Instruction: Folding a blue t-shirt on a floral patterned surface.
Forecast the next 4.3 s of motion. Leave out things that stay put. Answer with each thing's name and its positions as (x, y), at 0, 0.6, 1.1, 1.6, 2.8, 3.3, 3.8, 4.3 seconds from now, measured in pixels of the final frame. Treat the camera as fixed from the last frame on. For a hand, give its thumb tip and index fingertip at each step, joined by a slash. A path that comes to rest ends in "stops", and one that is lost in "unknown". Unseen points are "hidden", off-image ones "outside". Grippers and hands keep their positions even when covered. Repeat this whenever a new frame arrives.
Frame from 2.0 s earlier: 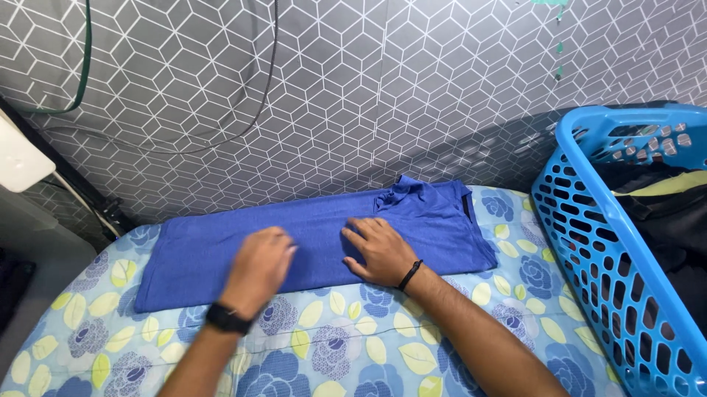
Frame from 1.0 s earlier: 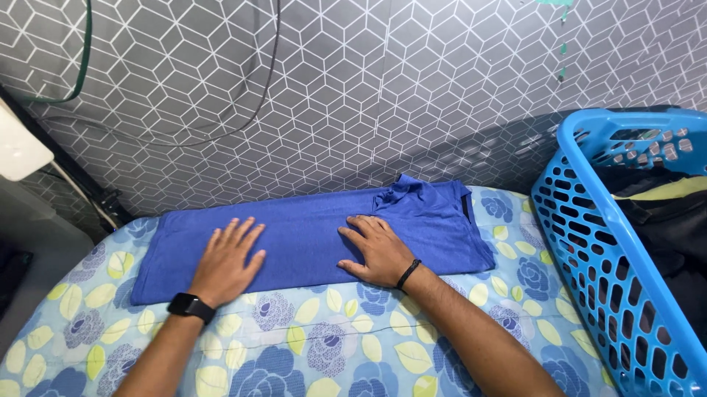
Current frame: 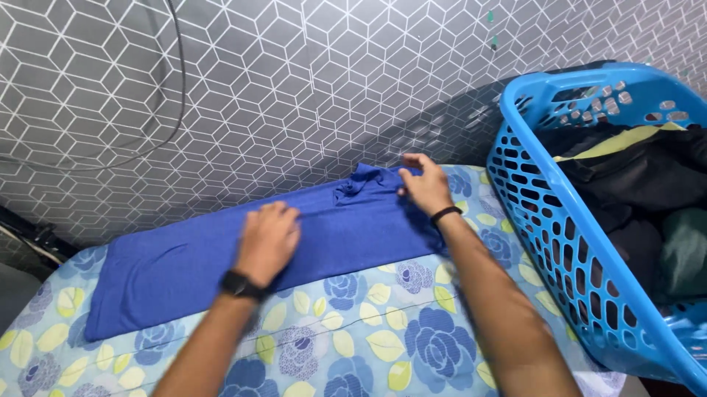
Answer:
left hand: (295, 227)/(294, 216) (351, 217)/(348, 204) (350, 219)/(349, 201) (355, 223)/(359, 210) (350, 218)/(355, 199) (347, 217)/(353, 202) (349, 219)/(352, 210) (352, 218)/(353, 203)
right hand: (402, 173)/(405, 159) (385, 181)/(384, 178) (387, 194)/(379, 175) (387, 190)/(389, 176) (402, 199)/(397, 183) (400, 183)/(411, 176) (407, 186)/(415, 177) (412, 191)/(411, 192)

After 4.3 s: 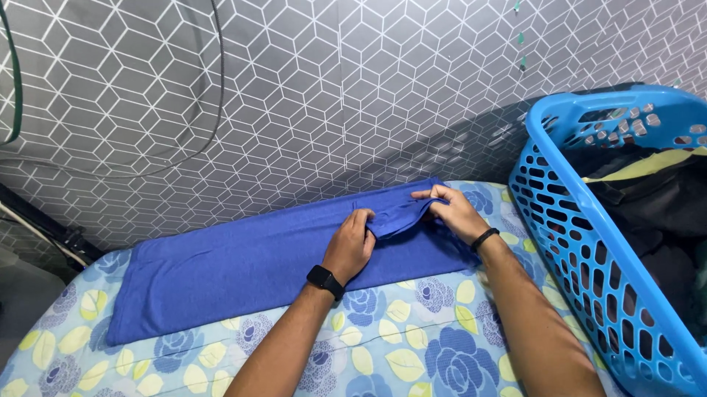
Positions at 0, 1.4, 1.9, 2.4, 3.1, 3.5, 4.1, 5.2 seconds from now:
left hand: (369, 232)/(371, 217) (368, 253)/(373, 244) (383, 255)/(377, 239) (387, 263)/(377, 241) (379, 244)/(376, 227) stops
right hand: (431, 208)/(429, 208) (424, 220)/(426, 206) (418, 210)/(431, 202) (427, 202)/(434, 198) (424, 203)/(429, 196) (437, 195)/(437, 192) (438, 202)/(430, 193) (440, 202)/(437, 198)

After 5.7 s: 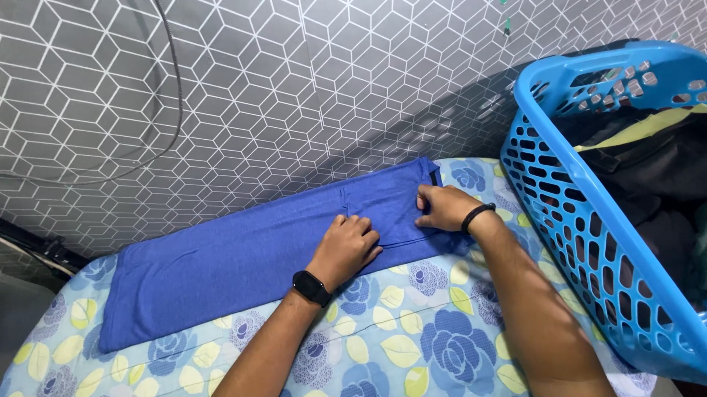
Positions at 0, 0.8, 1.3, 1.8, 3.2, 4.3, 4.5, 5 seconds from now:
left hand: (380, 250)/(372, 242) (366, 239)/(366, 216) (368, 242)/(365, 211) (368, 244)/(368, 215) (178, 285)/(163, 260) (99, 300)/(87, 316) (179, 278)/(162, 264) (216, 287)/(201, 258)
right hand: (420, 221)/(426, 206) (390, 208)/(390, 195) (378, 221)/(393, 185) (375, 217)/(383, 181) (362, 237)/(365, 203) stops

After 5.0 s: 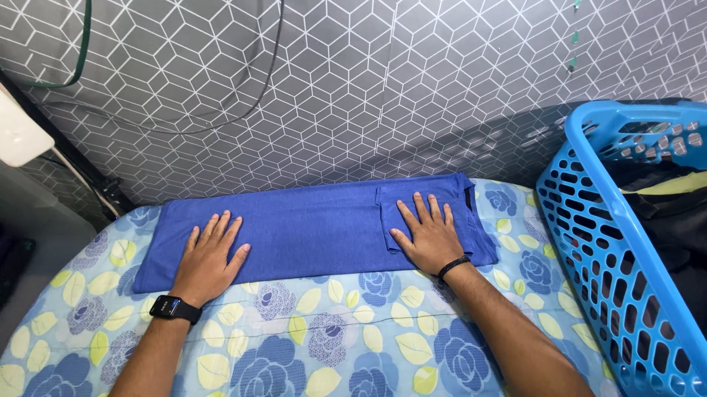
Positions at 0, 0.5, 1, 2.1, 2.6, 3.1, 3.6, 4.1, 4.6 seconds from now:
left hand: (247, 249)/(238, 219) (247, 249)/(239, 219) (247, 249)/(238, 219) (246, 249)/(238, 219) (246, 249)/(238, 219) (246, 249)/(238, 219) (199, 233)/(183, 216) (173, 231)/(154, 235) (205, 198)/(192, 195)
right hand: (393, 233)/(400, 204) (393, 232)/(401, 203) (394, 232)/(401, 204) (394, 233)/(395, 210) (394, 232)/(396, 210) (394, 233)/(395, 211) (393, 233)/(395, 212) (392, 233)/(394, 211) (375, 225)/(376, 202)

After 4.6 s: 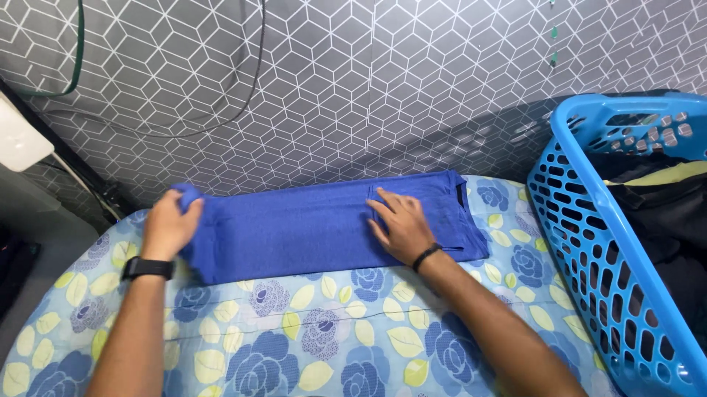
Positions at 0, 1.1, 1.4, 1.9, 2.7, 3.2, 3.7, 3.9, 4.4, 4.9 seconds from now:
blue t-shirt: (323, 229) (405, 216) (400, 219) (394, 218) (395, 217) (351, 228) stops
left hand: (201, 201)/(189, 199) (290, 195)/(289, 192) (313, 210)/(304, 220) (325, 212)/(315, 225) (337, 223)/(321, 234) (284, 228)/(262, 242) (286, 199)/(277, 204) (283, 197)/(275, 199) (355, 240)/(347, 210) (365, 250)/(359, 214)
right hand: (368, 223)/(369, 200) (472, 194)/(471, 178) (460, 201)/(477, 181) (459, 202)/(475, 200) (459, 203)/(474, 214) (417, 216)/(430, 229) (415, 219)/(426, 230) (415, 219)/(428, 230) (345, 216)/(343, 198) (387, 208)/(404, 185)

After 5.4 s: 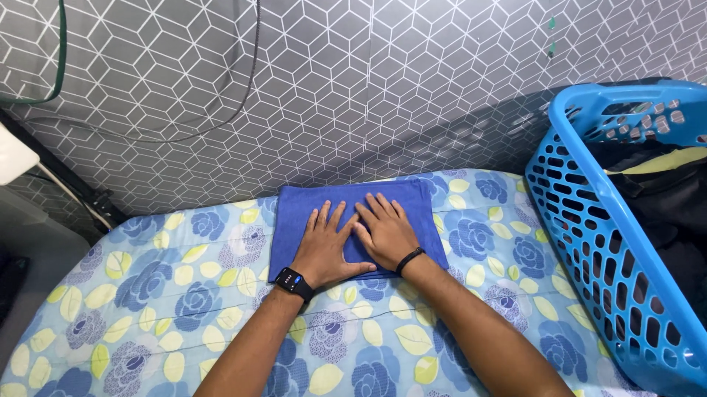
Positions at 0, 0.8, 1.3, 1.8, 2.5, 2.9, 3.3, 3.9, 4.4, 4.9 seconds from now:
blue t-shirt: (356, 229) (356, 229) (356, 229) (356, 229) (356, 229) (348, 232) (369, 226) (394, 225) stops
left hand: (373, 270)/(356, 213) (296, 210)/(274, 193) (286, 208)/(271, 194) (287, 208)/(271, 195) (286, 232)/(267, 232) (288, 232)/(271, 236) (348, 197)/(339, 196) (366, 194)/(360, 193) (360, 223)/(352, 206) (368, 230)/(361, 206)
right hand: (359, 224)/(362, 200) (367, 224)/(390, 191) (369, 222)/(390, 192) (369, 223)/(390, 193) (372, 200)/(374, 181) (391, 176)/(362, 195) (397, 176)/(363, 194) (412, 173)/(384, 191) (398, 209)/(413, 170) (413, 221)/(410, 185)

